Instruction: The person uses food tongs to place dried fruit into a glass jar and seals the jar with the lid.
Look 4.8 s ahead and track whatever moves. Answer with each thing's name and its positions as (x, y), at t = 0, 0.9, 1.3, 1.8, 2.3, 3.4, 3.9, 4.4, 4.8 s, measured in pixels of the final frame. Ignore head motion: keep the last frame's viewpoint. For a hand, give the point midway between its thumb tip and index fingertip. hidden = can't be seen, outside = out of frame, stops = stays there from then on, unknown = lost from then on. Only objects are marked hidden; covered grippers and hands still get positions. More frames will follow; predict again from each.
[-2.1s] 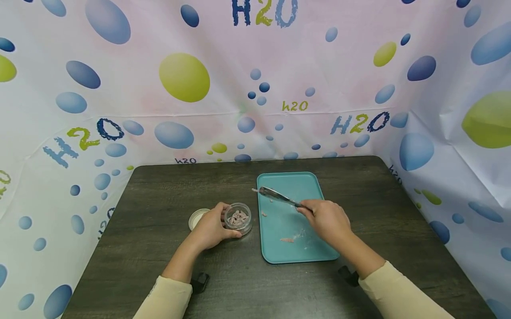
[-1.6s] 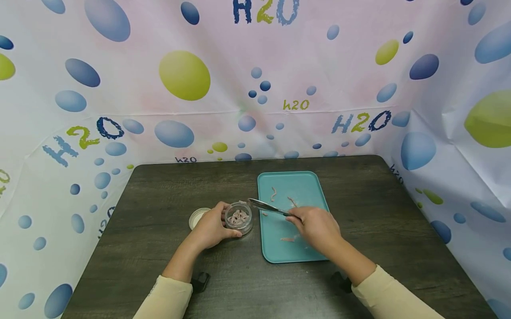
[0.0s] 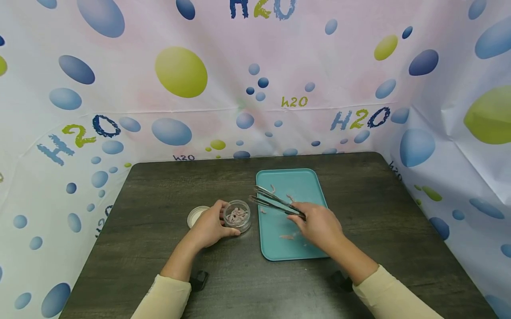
metal food tongs: (275, 201) (283, 209) (283, 212) (283, 214) (282, 215) (288, 209) (288, 203) (278, 206) (271, 208)
short pink dried fruit piece: (263, 211) (263, 211) (263, 211) (263, 211) (262, 210) hidden hidden (254, 198) (247, 201)
right hand: (289, 212) (298, 219) (298, 222) (298, 223) (298, 224) (302, 220) (303, 215) (294, 218) (286, 221)

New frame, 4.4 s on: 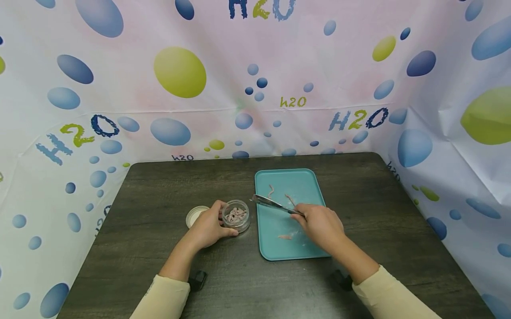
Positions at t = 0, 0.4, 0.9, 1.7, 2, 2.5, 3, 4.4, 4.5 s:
metal food tongs: (276, 206) (269, 208) (265, 211) (272, 207) (280, 209) (294, 215) (303, 223) (311, 240) (311, 240)
right hand: (292, 218) (285, 221) (279, 222) (286, 221) (293, 222) (306, 227) (315, 236) (329, 254) (329, 254)

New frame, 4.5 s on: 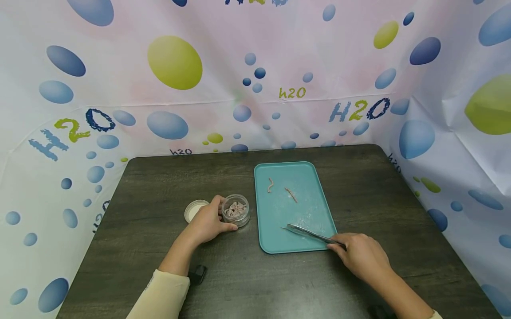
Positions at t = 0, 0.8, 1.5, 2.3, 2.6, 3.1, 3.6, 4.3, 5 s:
metal food tongs: (311, 234) (316, 223) (302, 205) (272, 202) (261, 205) (262, 205) (271, 198) (292, 188) (308, 195)
pink dried fruit strip: (287, 229) (292, 215) (277, 197) (248, 195) (238, 199) hidden hidden hidden hidden
right hand: (329, 247) (331, 236) (318, 220) (288, 215) (280, 217) (277, 217) (284, 210) (304, 200) (320, 208)

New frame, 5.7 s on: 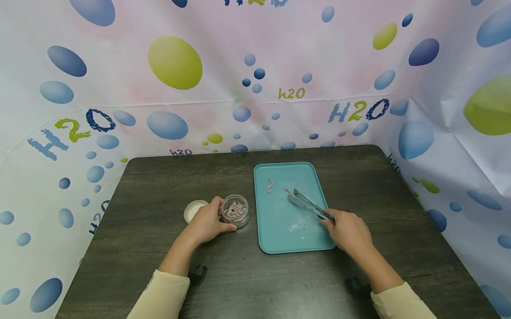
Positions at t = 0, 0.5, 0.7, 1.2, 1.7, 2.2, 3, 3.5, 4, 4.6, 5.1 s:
metal food tongs: (310, 205) (310, 206) (311, 205) (313, 203) (309, 199) (296, 196) (269, 206) (260, 208) (269, 198) (278, 190) (281, 191)
straight pink dried fruit strip: (290, 193) (288, 194) (288, 194) (289, 193) (285, 187) (271, 185) (244, 196) (235, 201) hidden hidden hidden
right hand: (324, 217) (326, 218) (326, 218) (328, 217) (326, 212) (313, 209) (286, 216) (278, 218) (282, 209) (290, 202) (294, 201)

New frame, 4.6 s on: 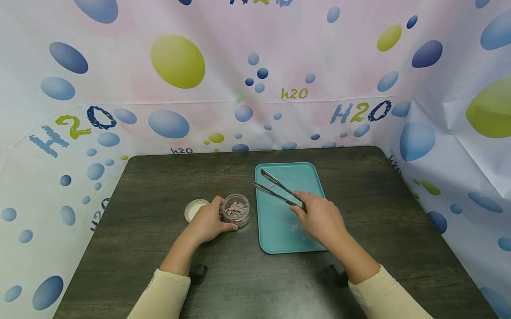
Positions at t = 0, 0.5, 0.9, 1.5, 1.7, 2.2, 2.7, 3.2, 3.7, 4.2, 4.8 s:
metal food tongs: (279, 190) (283, 191) (286, 195) (286, 196) (287, 196) (290, 196) (292, 195) (294, 192) (286, 190) (273, 193) (262, 206)
curved pink dried fruit strip: (272, 185) (272, 185) (272, 185) (272, 185) (272, 184) (270, 183) (271, 182) (273, 181) (264, 178) (248, 181) (236, 195)
right hand: (292, 202) (296, 202) (298, 206) (298, 207) (299, 207) (302, 206) (306, 205) (309, 204) (303, 203) (292, 207) (281, 217)

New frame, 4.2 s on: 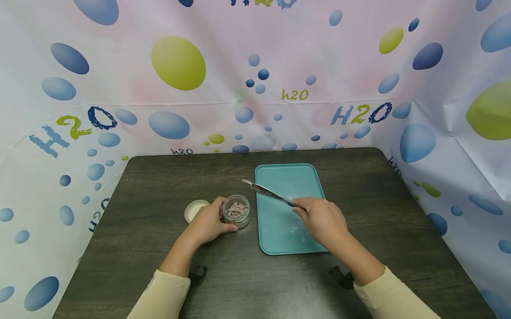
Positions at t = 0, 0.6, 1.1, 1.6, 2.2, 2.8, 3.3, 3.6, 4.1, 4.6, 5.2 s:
metal food tongs: (273, 195) (262, 208) (261, 211) (260, 212) (260, 211) (260, 210) (259, 213) (260, 212) (276, 203) (291, 190) (310, 185)
curved pink dried fruit strip: (248, 183) (237, 196) (236, 201) (235, 198) (235, 200) (235, 195) (232, 204) hidden hidden hidden hidden
right hand: (292, 208) (281, 219) (279, 222) (278, 224) (279, 222) (279, 221) (281, 222) (282, 219) (287, 213) (304, 204) (325, 200)

